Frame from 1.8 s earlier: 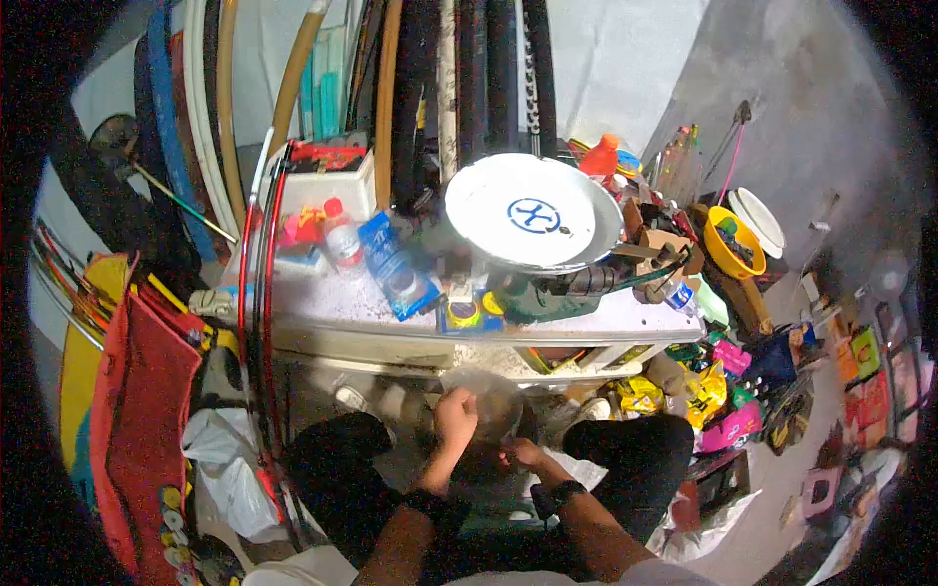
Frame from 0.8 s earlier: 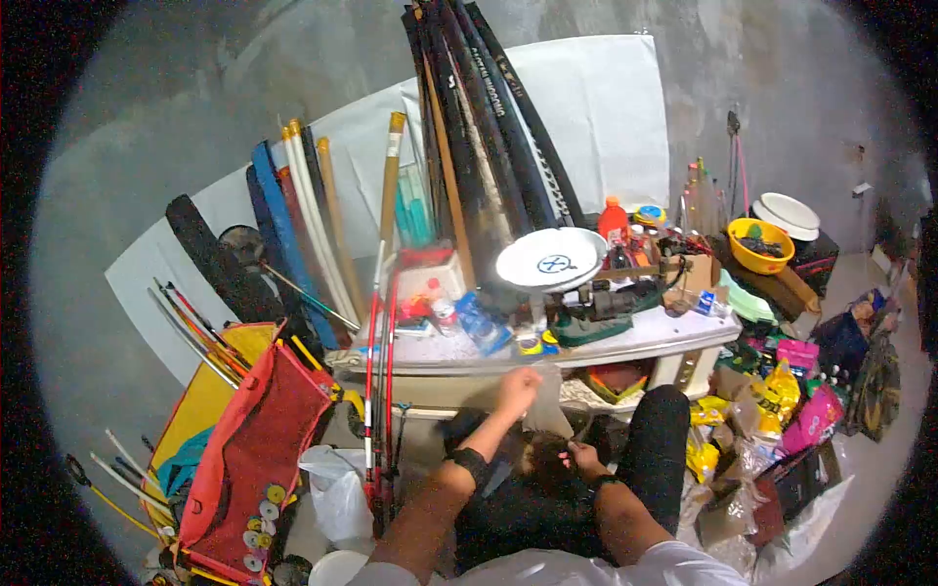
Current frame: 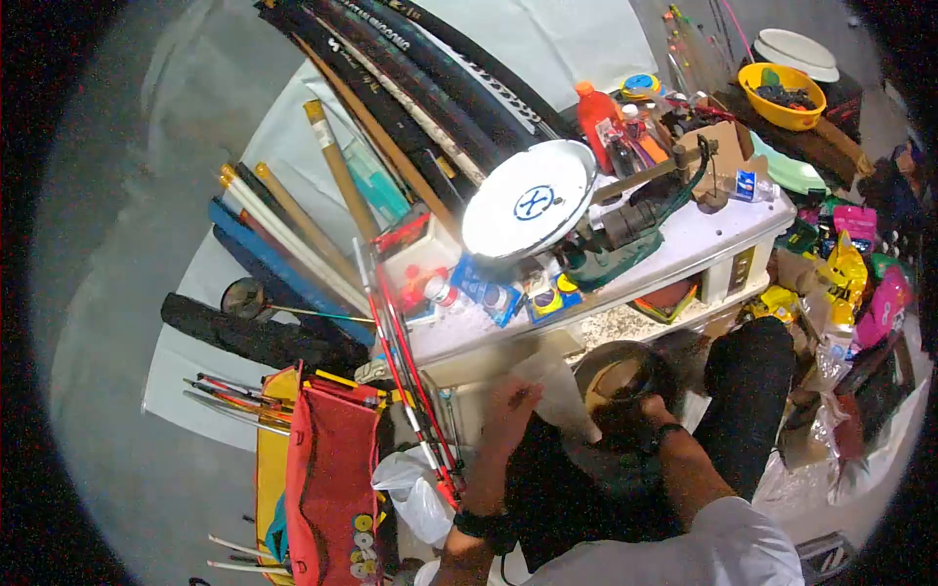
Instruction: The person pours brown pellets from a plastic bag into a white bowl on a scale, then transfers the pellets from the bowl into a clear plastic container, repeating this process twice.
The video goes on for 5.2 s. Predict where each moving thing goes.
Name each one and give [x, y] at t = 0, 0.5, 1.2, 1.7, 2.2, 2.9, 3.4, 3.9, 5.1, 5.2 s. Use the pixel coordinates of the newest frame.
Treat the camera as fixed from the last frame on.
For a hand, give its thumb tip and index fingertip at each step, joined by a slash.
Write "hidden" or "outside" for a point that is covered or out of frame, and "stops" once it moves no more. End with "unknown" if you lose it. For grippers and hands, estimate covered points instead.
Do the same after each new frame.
clear plastic bag: [557, 393] [557, 343] [648, 352] [686, 205] [558, 177] [517, 176] [512, 163] [510, 137] [483, 147] [484, 142]
clear plastic scoop with handle: [619, 379] [628, 384] [609, 389] [593, 393] stops
left hand: [541, 388]/[534, 390] [548, 361]/[541, 361] [603, 359]/[610, 351] [638, 349]/[630, 324] [653, 373]/[641, 348] [606, 349]/[596, 319] [614, 352]/[594, 327] [616, 354]/[599, 330] [609, 342]/[598, 320] [605, 331]/[597, 309]
right hand: [642, 395]/[637, 399] [649, 388]/[642, 400] [648, 372]/[623, 379] [754, 246]/[732, 242] [579, 141]/[586, 115] [519, 123]/[536, 101] [505, 111]/[506, 91] [478, 84]/[475, 76] [466, 84]/[470, 79] [478, 76]/[479, 70]

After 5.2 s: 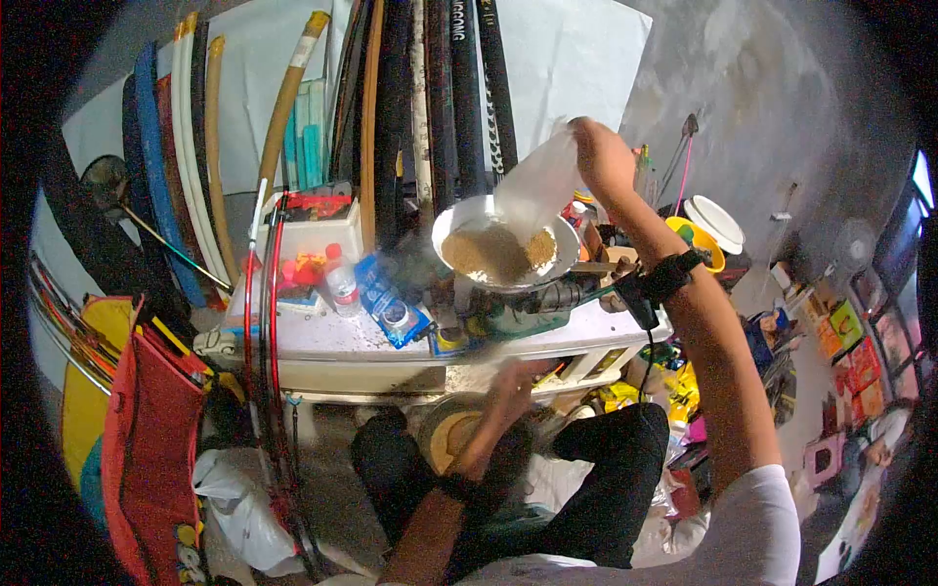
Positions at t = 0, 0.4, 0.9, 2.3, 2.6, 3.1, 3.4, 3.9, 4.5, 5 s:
clear plastic bag: [536, 182] [559, 208] [537, 273] [507, 416] [515, 420] [509, 429] [497, 433] [496, 422] [422, 376] [409, 377]
left hand: [527, 380]/[523, 360] [465, 412]/[461, 389] [417, 432]/[406, 409] [458, 427]/[449, 421] [491, 428]/[480, 422] [481, 429]/[475, 420] [473, 418]/[469, 412] [476, 417]/[474, 410] [378, 393]/[358, 375] [375, 400]/[359, 374]
right hand: [583, 136]/[577, 129] [619, 241]/[620, 222] [572, 341]/[566, 327] [571, 406]/[559, 400] [596, 391]/[575, 381] [542, 415]/[532, 400] [540, 418]/[529, 400] [537, 415]/[533, 406] [507, 434]/[515, 430] [475, 482]/[477, 477]

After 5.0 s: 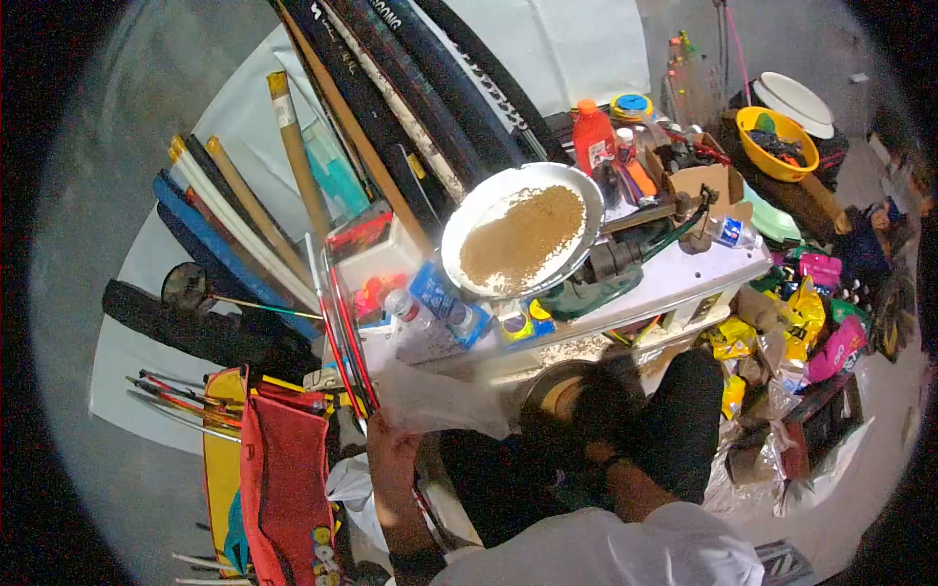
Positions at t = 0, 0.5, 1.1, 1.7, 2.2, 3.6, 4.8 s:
white enamel bowl with blue logo: [522, 231] [522, 231] [522, 231] [522, 231] [501, 251] [392, 372] [452, 370]
clear plastic bag: [440, 403] [443, 400] [514, 420] [514, 331] hidden hidden hidden
clear plastic scoop with handle: [566, 401] [572, 402] [563, 410] [623, 387] [593, 362] [509, 391] [547, 395]
left hand: [406, 432]/[392, 410] [401, 437]/[396, 415] [502, 416]/[496, 409] [476, 334]/[498, 324] [445, 295]/[465, 286] [390, 442]/[359, 411] [446, 447]/[416, 421]
right hand: [589, 446]/[592, 440] [591, 450]/[602, 443] [591, 438]/[586, 442] [663, 462]/[658, 432] [630, 436]/[619, 454] [544, 449]/[552, 460] [567, 445]/[575, 459]

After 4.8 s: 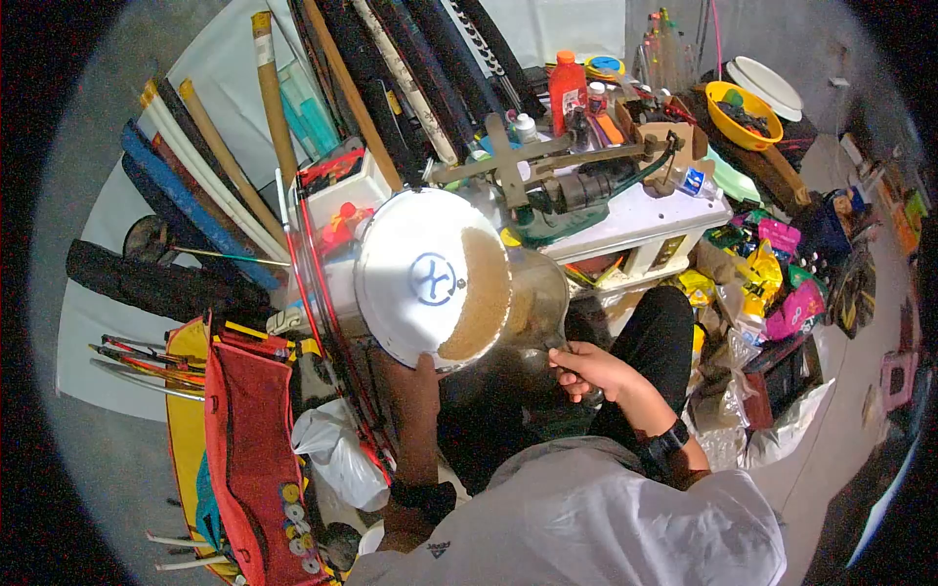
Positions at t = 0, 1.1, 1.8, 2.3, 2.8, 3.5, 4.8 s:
white enamel bowl with blue logo: [432, 278] [447, 274] [450, 283] [474, 309] [455, 217] [500, 153] [496, 154]
clear plastic scoop with handle: [529, 300] [520, 301] [524, 306] [534, 312] [527, 320] [572, 315] [569, 294]
left hand: [426, 361]/[394, 337] [424, 353]/[394, 334] [431, 366]/[404, 357] [417, 369]/[438, 349] [439, 314]/[427, 294] [465, 190]/[477, 197] [539, 327]/[539, 326]
right hand: [551, 351]/[558, 367] [550, 357]/[559, 367] [553, 359]/[562, 372] [548, 362]/[559, 376] [567, 360]/[573, 374] [606, 354]/[608, 370] [598, 327]/[604, 335]

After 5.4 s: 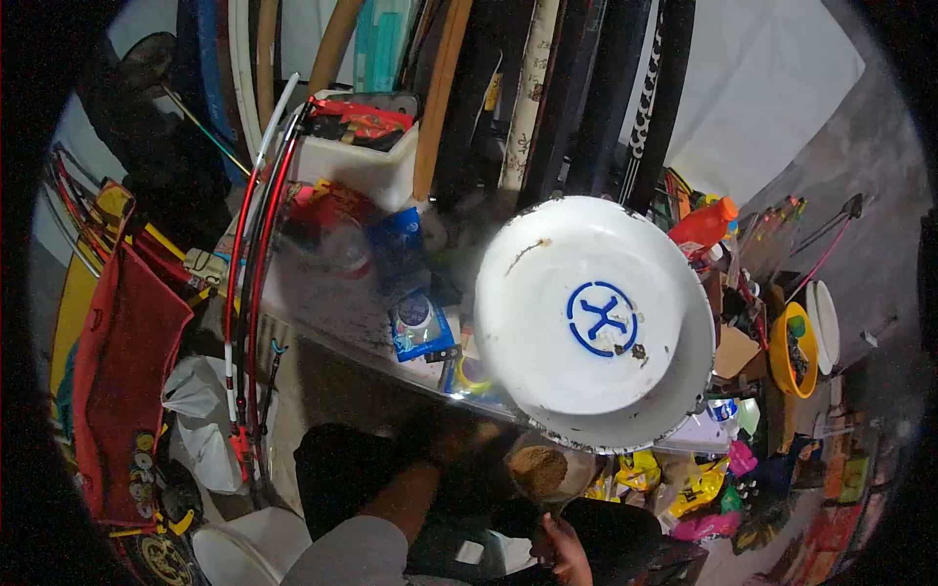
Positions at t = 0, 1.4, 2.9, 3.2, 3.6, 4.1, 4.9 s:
clear plastic bag: hidden [431, 545] [458, 579] [449, 569] [413, 529] [384, 558] [496, 487]
clear plastic scoop with handle: [551, 469] [558, 535] [572, 524] [574, 518] [533, 509] [465, 477] hidden
left hand: [477, 438]/[479, 434] [468, 533]/[464, 523] [488, 560]/[486, 553] [475, 546]/[473, 538] [418, 501]/[420, 497] [371, 539]/[361, 529] outside
right hand: [549, 514]/[544, 524] outside outside outside [535, 559]/[542, 559] [479, 505]/[472, 513] [510, 485]/[481, 480]

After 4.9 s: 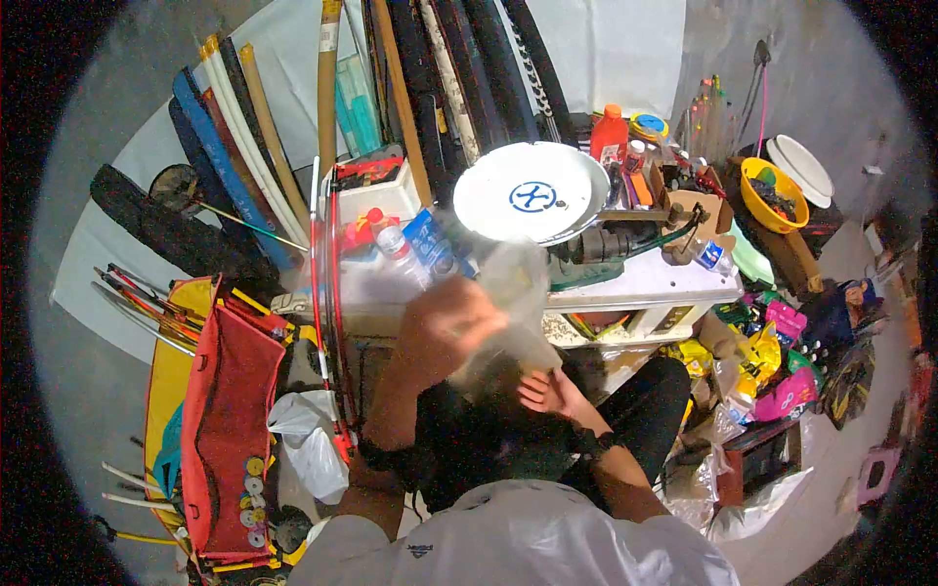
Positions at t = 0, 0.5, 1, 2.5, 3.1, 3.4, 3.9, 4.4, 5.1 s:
clear plastic bag: [511, 318] [534, 369] [589, 183] [531, 145] [538, 128] [540, 122] [525, 248] [517, 378] [483, 370]
left hand: [491, 321]/[488, 316] [487, 389]/[491, 377] [433, 394]/[436, 371] [417, 399]/[420, 380] [421, 395]/[424, 376] [428, 394]/[432, 376] [448, 401]/[437, 363] [482, 381]/[476, 366] [450, 366]/[445, 354]
right hand: [555, 367]/[533, 374] [558, 380]/[531, 381] [652, 173]/[660, 158] [554, 88]/[534, 75] [545, 64]/[542, 62] [552, 59]/[547, 55] [617, 243]/[623, 228] [551, 392]/[549, 386] [542, 434]/[549, 429]

